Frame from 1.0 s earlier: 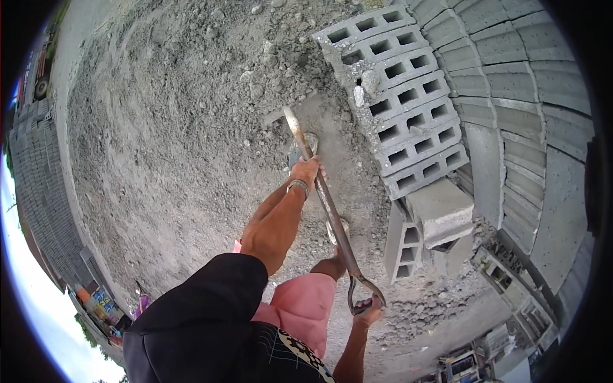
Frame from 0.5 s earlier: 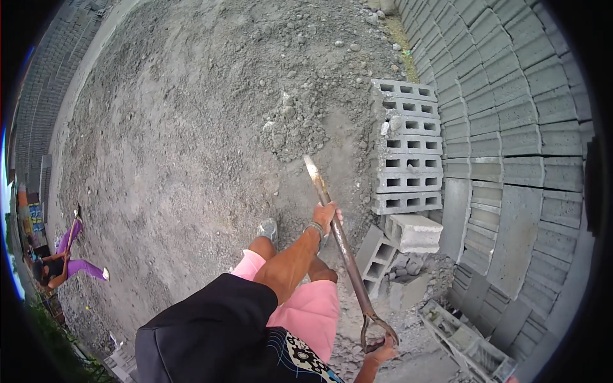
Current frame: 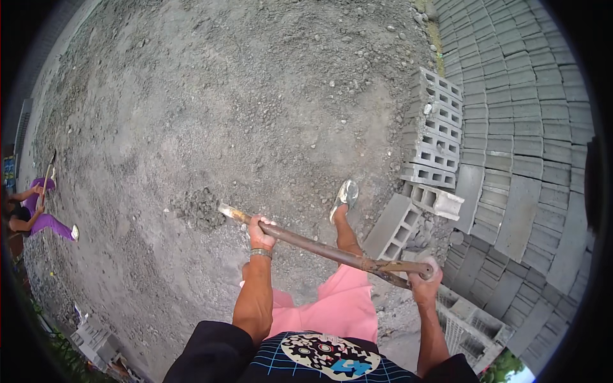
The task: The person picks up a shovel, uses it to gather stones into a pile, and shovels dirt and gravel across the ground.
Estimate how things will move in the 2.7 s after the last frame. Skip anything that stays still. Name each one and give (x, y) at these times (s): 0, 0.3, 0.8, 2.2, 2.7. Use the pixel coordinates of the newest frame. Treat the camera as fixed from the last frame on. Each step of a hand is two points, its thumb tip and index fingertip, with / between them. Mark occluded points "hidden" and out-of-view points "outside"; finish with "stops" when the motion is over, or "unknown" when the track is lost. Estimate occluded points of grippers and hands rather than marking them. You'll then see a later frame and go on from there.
metal shovel with D-handle: (292, 239) (168, 359) (235, 277) (384, 129) (379, 136)
left hand: (256, 217)/(256, 222) (155, 348)/(159, 350) (213, 260)/(214, 263) (381, 157)/(379, 161) (376, 128)/(371, 134)
right hand: (406, 274)/(411, 269) (198, 373)/(190, 370) (324, 289)/(329, 287) (403, 203)/(401, 206) (410, 203)/(407, 207)

